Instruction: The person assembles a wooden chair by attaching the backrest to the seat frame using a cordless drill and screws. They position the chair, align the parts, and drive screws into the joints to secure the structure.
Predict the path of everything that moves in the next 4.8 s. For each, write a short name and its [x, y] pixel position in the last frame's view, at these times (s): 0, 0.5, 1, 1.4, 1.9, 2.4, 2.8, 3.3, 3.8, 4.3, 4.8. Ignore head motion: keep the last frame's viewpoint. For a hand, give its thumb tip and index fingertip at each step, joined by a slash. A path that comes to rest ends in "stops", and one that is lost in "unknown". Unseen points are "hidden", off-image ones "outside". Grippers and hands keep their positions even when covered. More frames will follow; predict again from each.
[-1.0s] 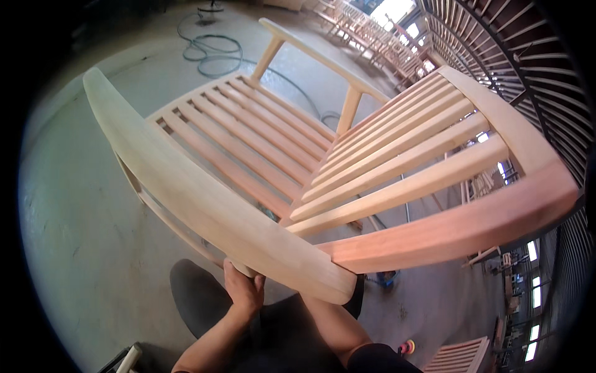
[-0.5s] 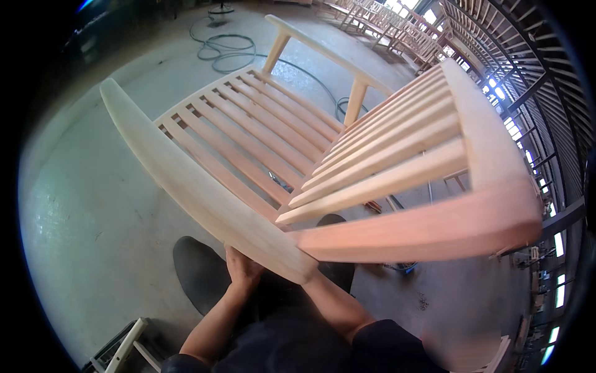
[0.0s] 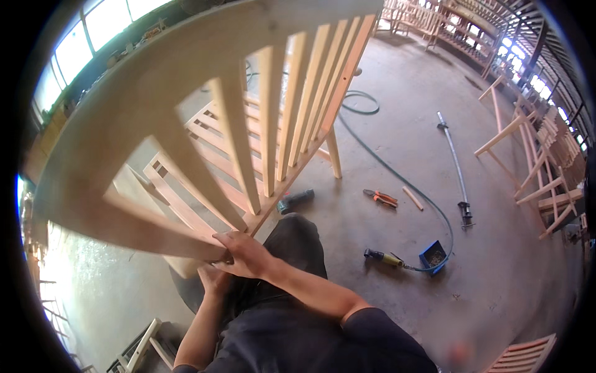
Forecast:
slatted wooden armchair: [287, 182] [283, 218] [269, 227] [275, 206] [280, 215] [236, 150] [221, 119] [220, 118] [247, 135] [267, 139] [268, 139]
teal and black cordless drill: [294, 200] [294, 200] [303, 241] [306, 250] [322, 225] [313, 167] [255, 248] [227, 247] [244, 259] [261, 256] [257, 262]
left hand: [232, 254]/[217, 244] [210, 324]/[200, 313] [194, 329]/[177, 317] [197, 296]/[156, 275] [219, 297]/[165, 275] [125, 165]/[93, 185] [137, 154]/[127, 155] [135, 144]/[133, 154] [168, 159]/[162, 168] [193, 163]/[183, 175] [193, 167]/[181, 177]
right hand: [222, 261]/[219, 245] [304, 226]/[300, 212] [322, 261]/[317, 237] [308, 278]/[306, 262] [299, 223]/[304, 207] [287, 170]/[282, 157] [252, 244]/[250, 241] [222, 245]/[217, 245] [259, 243]/[252, 250] [271, 240]/[272, 253] [269, 254]/[276, 257]

